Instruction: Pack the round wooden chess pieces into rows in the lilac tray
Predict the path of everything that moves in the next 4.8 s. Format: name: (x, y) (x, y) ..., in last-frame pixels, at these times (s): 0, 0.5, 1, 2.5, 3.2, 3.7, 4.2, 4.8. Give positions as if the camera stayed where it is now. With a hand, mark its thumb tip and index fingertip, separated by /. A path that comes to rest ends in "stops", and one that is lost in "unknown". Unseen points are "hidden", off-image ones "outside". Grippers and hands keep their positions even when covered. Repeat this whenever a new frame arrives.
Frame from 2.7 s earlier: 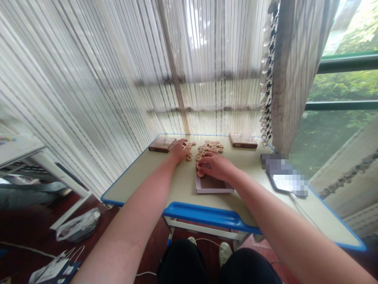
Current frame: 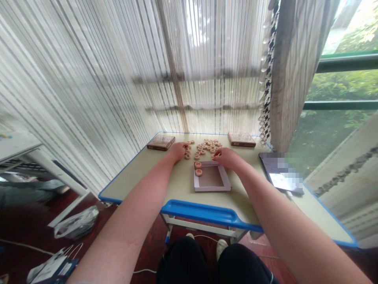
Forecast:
round wooden chess piece: hidden (218, 156) (222, 154) (199, 171) stops
right hand: (214, 159)/(214, 158) (215, 155)/(217, 160) (219, 155)/(221, 153) (202, 172)/(201, 168) (208, 167)/(202, 162) (216, 153)/(214, 153) (230, 151)/(229, 147) (226, 148)/(226, 149)

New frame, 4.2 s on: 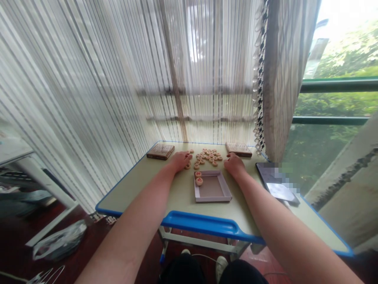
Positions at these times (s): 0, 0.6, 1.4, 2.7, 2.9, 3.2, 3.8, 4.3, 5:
round wooden chess piece: hidden hidden hidden hidden (211, 151) (210, 151) (210, 166) (211, 182) (207, 186)
left hand: (192, 156)/(191, 156) (192, 156)/(191, 154) (189, 151)/(190, 153) (182, 146)/(184, 152) (182, 146)/(184, 152) (183, 146)/(185, 153) (186, 150)/(184, 154) (188, 154)/(188, 153) (194, 165)/(191, 169)
right hand: (228, 160)/(228, 156) (225, 157)/(225, 158) (217, 150)/(217, 149) (213, 150)/(208, 147) (210, 150)/(210, 150) (208, 151)/(210, 151) (210, 166)/(209, 164) (210, 180)/(210, 182) (209, 188)/(210, 186)

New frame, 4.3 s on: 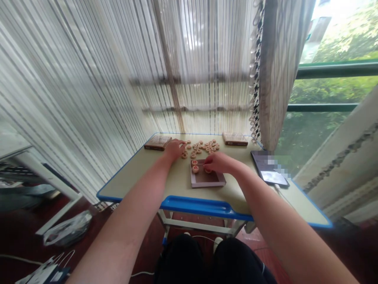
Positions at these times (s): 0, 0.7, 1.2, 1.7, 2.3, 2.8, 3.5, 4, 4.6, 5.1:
round wooden chess piece: (207, 170) (203, 174) (198, 177) stops
left hand: (185, 145)/(185, 144) (190, 155)/(188, 158) (188, 152)/(189, 153) (188, 152)/(189, 149) (188, 151)/(187, 150) (187, 150)/(187, 149) stops
right hand: (205, 168)/(206, 170) (204, 175)/(206, 174) (199, 179)/(203, 176) (199, 177)/(201, 176) (198, 170)/(199, 167) (198, 163)/(196, 158) (215, 154)/(216, 154) stops

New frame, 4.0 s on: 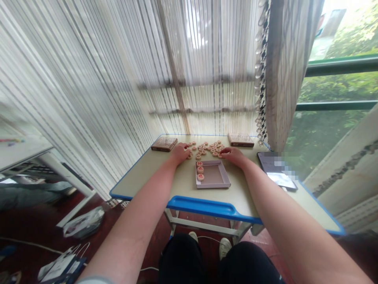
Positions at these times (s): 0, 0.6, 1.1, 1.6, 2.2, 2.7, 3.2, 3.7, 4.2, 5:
round wooden chess piece: hidden hidden (219, 154) (218, 154) (212, 156) (208, 166) (201, 175) (201, 175) stops
right hand: (220, 154)/(220, 153) (219, 156)/(220, 153) (218, 155)/(219, 153) (221, 152)/(219, 152) (212, 155)/(211, 153) (211, 168)/(210, 166) (206, 177)/(205, 175) (203, 177)/(203, 175) (202, 177)/(201, 174) (215, 155)/(213, 154)

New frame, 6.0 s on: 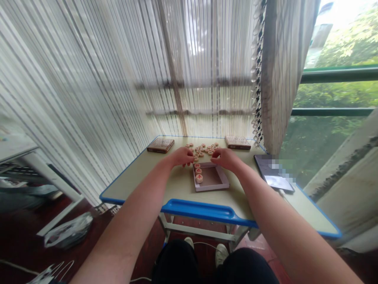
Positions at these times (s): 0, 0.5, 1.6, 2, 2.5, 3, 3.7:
round wooden chess piece: (213, 159) (206, 164) (204, 175) (205, 175) (200, 178) stops
right hand: (212, 159)/(213, 158) (206, 168)/(205, 166) (206, 175)/(205, 173) (209, 178)/(205, 176) (205, 178)/(202, 177) (204, 169)/(200, 170) (206, 165)/(200, 165)

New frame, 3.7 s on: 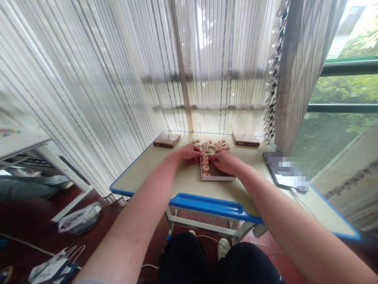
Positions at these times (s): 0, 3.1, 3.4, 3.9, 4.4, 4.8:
left hand: (204, 156)/(203, 158) (196, 137)/(197, 142) (195, 137)/(196, 145) (194, 137)/(195, 145) (197, 137)/(197, 145) (194, 134)/(196, 143)

